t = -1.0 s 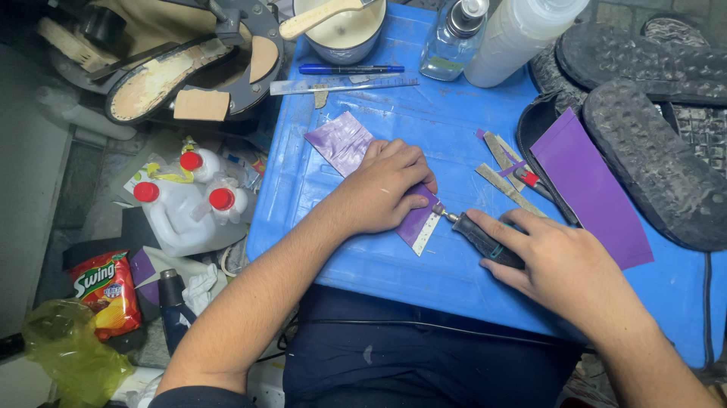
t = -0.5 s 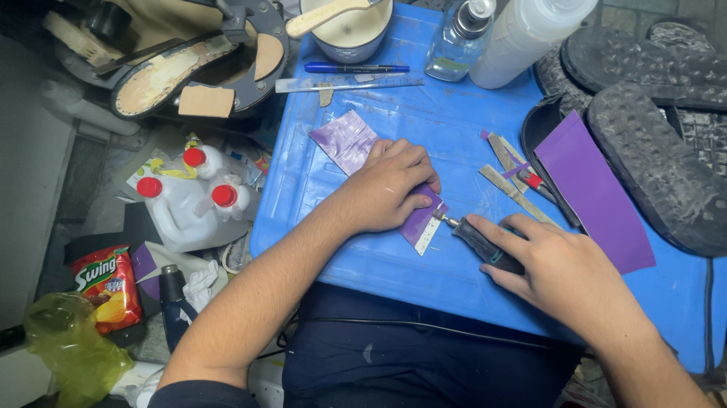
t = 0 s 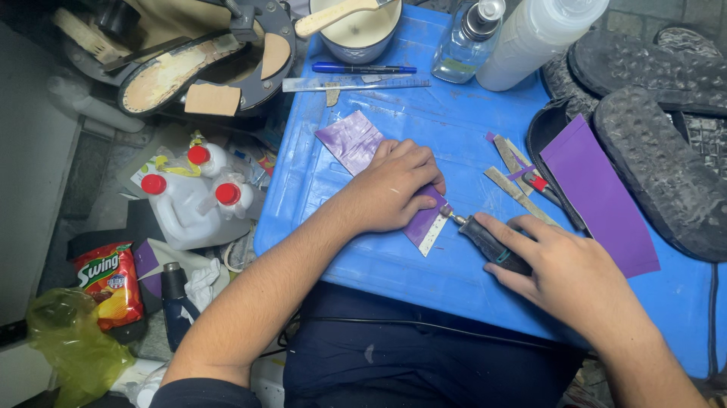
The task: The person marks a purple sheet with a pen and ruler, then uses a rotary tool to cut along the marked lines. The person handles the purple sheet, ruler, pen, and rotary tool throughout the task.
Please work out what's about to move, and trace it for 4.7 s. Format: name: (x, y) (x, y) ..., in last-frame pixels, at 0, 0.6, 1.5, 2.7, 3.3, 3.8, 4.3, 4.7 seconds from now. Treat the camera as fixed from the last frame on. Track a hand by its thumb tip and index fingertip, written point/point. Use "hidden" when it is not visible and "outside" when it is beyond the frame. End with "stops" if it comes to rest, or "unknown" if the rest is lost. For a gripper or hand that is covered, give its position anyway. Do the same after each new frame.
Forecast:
black rotary tool: (486, 243) (492, 236) (509, 245) (493, 247) stops
glossy purple strip with white edge: (359, 150) (359, 150) (360, 151) (375, 146) stops
left hand: (435, 210)/(437, 192) (433, 211)/(438, 192) (438, 205)/(439, 201) (445, 207)/(446, 207) stops
right hand: (485, 271)/(473, 213) (489, 267)/(483, 211) (503, 276)/(495, 218) (493, 278)/(479, 220) (492, 274)/(477, 217) (491, 280)/(474, 223) (493, 278)/(479, 221) (493, 277)/(479, 220)

